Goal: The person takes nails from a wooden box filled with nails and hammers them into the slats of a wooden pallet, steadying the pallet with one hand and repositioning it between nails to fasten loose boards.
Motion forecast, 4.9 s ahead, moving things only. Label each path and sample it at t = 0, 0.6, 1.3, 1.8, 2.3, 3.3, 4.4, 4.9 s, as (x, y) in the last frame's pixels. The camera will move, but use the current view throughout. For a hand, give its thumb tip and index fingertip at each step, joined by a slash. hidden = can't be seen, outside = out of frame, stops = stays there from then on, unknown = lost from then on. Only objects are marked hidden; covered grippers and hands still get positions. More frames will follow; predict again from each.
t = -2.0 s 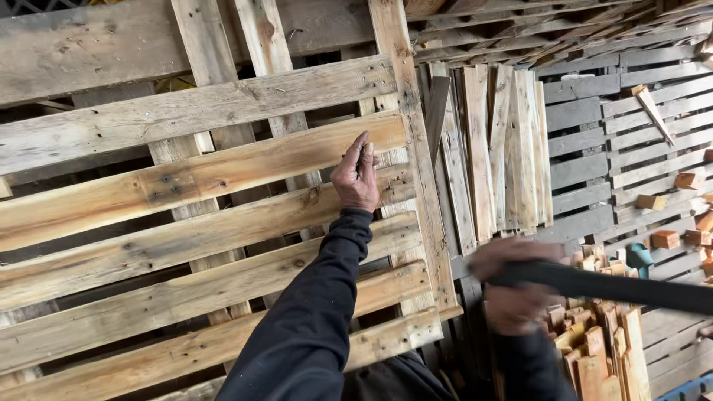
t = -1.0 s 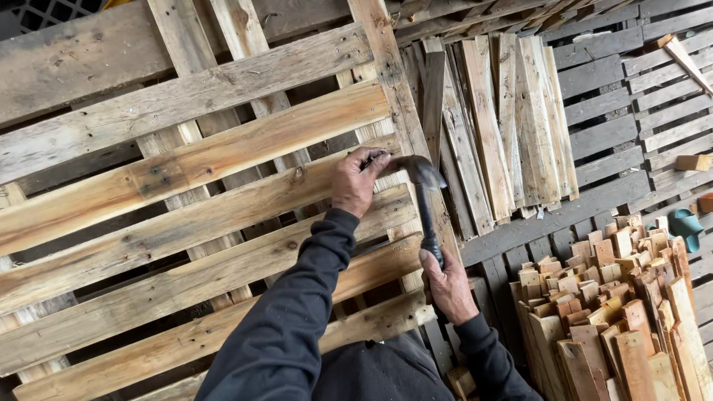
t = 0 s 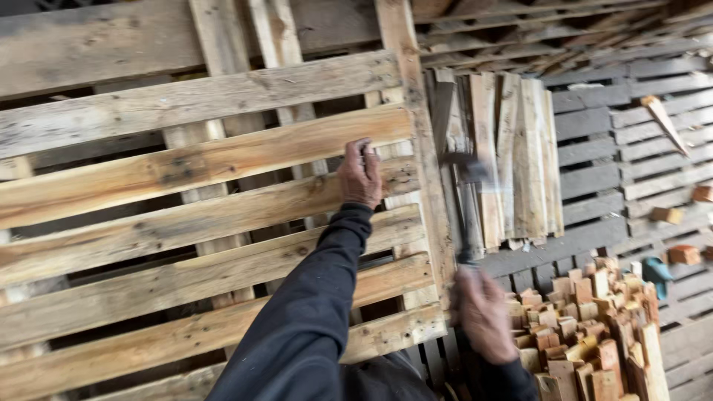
claw hammer with black handle: (469, 217) (665, 328) (434, 235) (447, 220) (440, 227) (366, 164) stops
wooden slatted pallet: (212, 223) (212, 223) (212, 223) (212, 223) (212, 223) (212, 223) (216, 219) (378, 192)
left hand: (368, 137)/(367, 129) (370, 141)/(369, 143) (369, 137)/(368, 140) (364, 140)/(360, 119) (363, 136)/(361, 125) (307, 278)/(288, 239) (307, 284)/(290, 241) unknown
right hand: (467, 276)/(455, 282) (619, 309)/(589, 301) (448, 262)/(444, 274) (448, 263)/(442, 272) (447, 261)/(446, 274) (430, 204)/(434, 195) (421, 242)/(420, 234) (420, 281)/(427, 274)

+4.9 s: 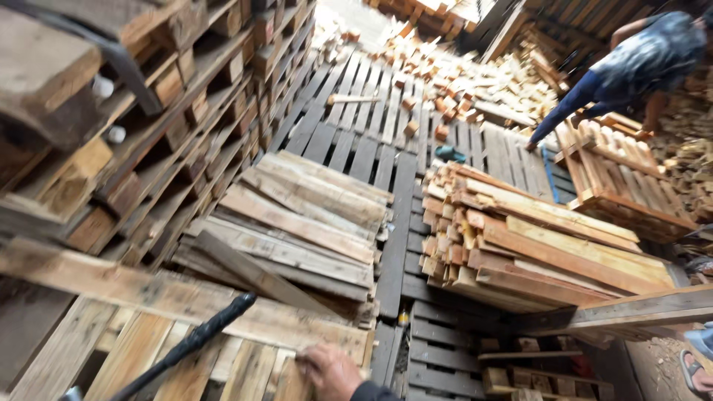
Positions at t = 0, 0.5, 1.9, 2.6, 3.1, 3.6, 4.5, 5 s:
claw hammer with black handle: (167, 359) (167, 359) (167, 359) (145, 358) (255, 290) (339, 352) (334, 381) (331, 362)
handful of nails: hidden hidden outside outside outside outside (228, 360) (221, 348)
wooden slatted pallet: (189, 362) outside outside outside stops
right hand: (293, 361)/(293, 350) (313, 360)/(305, 352) (316, 350)/(313, 345) (195, 336)/(179, 313) (281, 328)/(289, 325) (358, 399)/(361, 398) outside outside

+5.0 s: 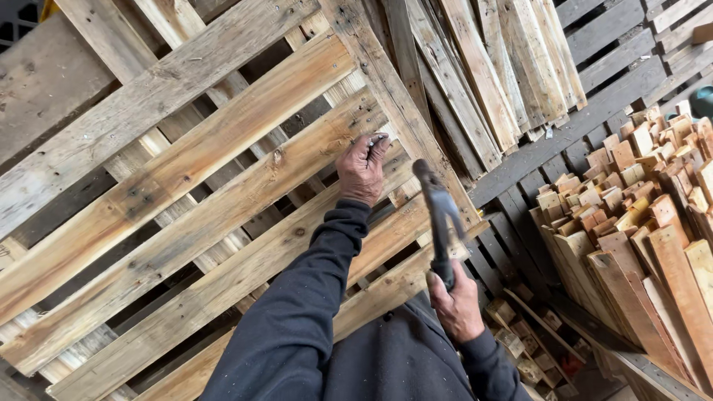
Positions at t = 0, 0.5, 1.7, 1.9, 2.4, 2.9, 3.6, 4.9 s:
claw hammer with black handle: (439, 232) (454, 215) outside (456, 201) (438, 196) (442, 194) (473, 227) (639, 218)
handful of nails: (373, 145) (381, 151) (353, 134) (345, 135) (349, 135) (351, 130) (370, 165) (353, 152)
left hand: (388, 140)/(383, 139) (404, 151)/(401, 140) (360, 127)/(360, 119) (355, 119)/(355, 124) (354, 118)/(357, 127) (358, 117)/(363, 124) (393, 156)/(389, 155) (361, 134)/(357, 132)
right hand: (429, 274)/(434, 276) (444, 266)/(442, 268) (616, 295)/(567, 258) (471, 244)/(466, 247) (467, 228)/(462, 237) (450, 236)/(448, 243) (455, 275)/(450, 273) (549, 289)/(531, 276)

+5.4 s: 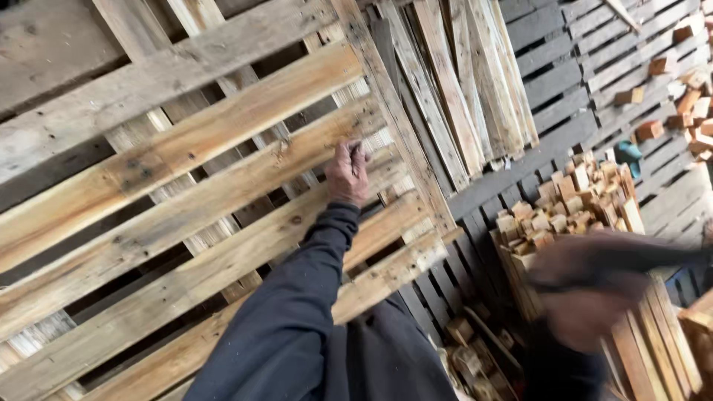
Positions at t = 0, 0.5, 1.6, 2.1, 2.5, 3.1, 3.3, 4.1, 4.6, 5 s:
claw hammer with black handle: (663, 256) (598, 226) (426, 273) (428, 283) (457, 262) (433, 264) (427, 275) (457, 267) (436, 256) (516, 297)
handful of nails: (354, 150) (347, 146) (368, 234) (377, 212) (374, 218) (376, 213) (381, 208) (392, 204) (378, 198) (375, 196)
left hand: (360, 139)/(360, 137) (355, 138)/(354, 130) (375, 213)/(373, 216) (394, 206)/(387, 201) (389, 214)/(381, 208) (390, 209)/(384, 203) (395, 205)/(390, 198) (412, 201)/(414, 192) (388, 183)/(391, 187) (383, 180)/(386, 189)
right hand: (573, 265)/(552, 264) (508, 275)/(491, 269) (419, 304)/(413, 311) (420, 315)/(411, 325) (452, 295)/(431, 308) (432, 304)/(419, 318) (422, 311)/(418, 316) (442, 305)/(437, 305) (435, 291)/(432, 299) (460, 306)/(449, 302)

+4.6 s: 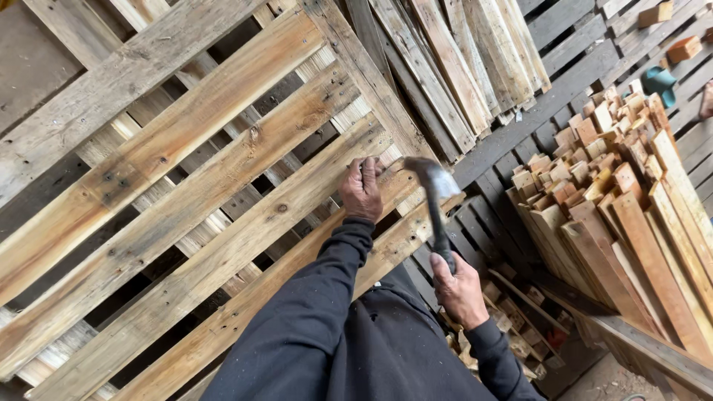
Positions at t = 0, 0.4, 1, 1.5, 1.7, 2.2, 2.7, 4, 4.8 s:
claw hammer with black handle: (437, 221) (522, 253) (440, 218) (445, 217) (540, 203) (460, 242) (447, 253) (601, 277) (451, 264)
handful of nails: (364, 169) (360, 167) (360, 168) (360, 162) (351, 157) (378, 184) (392, 188) (374, 172) (381, 210)
left hand: (372, 151)/(377, 155) (365, 149)/(372, 158) (359, 148)/(366, 153) (362, 147)/(365, 139) (363, 146)/(361, 136) (396, 179)/(394, 174) (411, 188)/(410, 179) (382, 167)/(377, 151) (400, 200)/(397, 196)
right hand: (439, 257)/(439, 266) (463, 270)/(453, 267) (448, 254)/(442, 263) (437, 248)/(434, 265) (489, 258)/(481, 255) (440, 280)/(441, 281) (432, 294)/(428, 292) (567, 341)/(521, 304) (446, 296)/(437, 312)

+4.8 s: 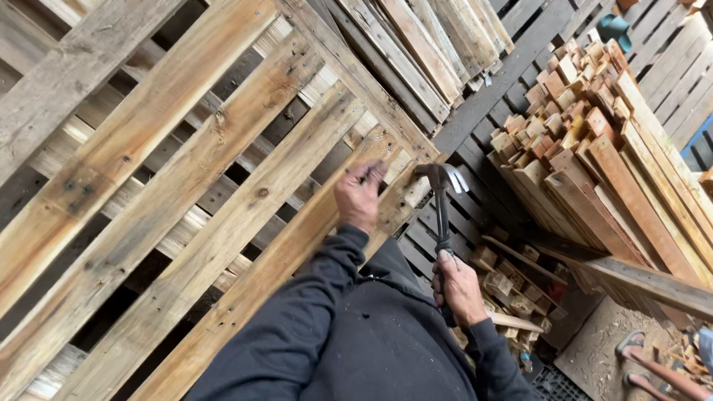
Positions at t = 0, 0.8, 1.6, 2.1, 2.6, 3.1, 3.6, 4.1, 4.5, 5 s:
claw hammer with black handle: (442, 223) (452, 199) (709, 198) outside (712, 110) outside (495, 190) (451, 205) (449, 205) (449, 211)
handful of nails: (364, 177) (385, 171) (360, 164) (359, 165) (357, 164) (355, 167) (355, 183) (382, 210) (378, 203) (353, 195)
left hand: (381, 163)/(378, 160) (404, 165)/(399, 155) (363, 158)/(361, 153) (361, 159)/(358, 154) (355, 159)/(353, 154) (354, 156)/(359, 159) (334, 174)/(348, 173) (366, 202)/(368, 194) (379, 193)/(378, 193) (370, 207)/(368, 208)
right hand: (442, 254)/(436, 272) (465, 237)/(466, 243) (685, 230)/(622, 195) outside/(708, 193) outside/(690, 178) (652, 217)/(602, 206) (486, 233)/(481, 238) (457, 244)/(454, 253) (458, 244)/(454, 256) (460, 252)/(455, 256)

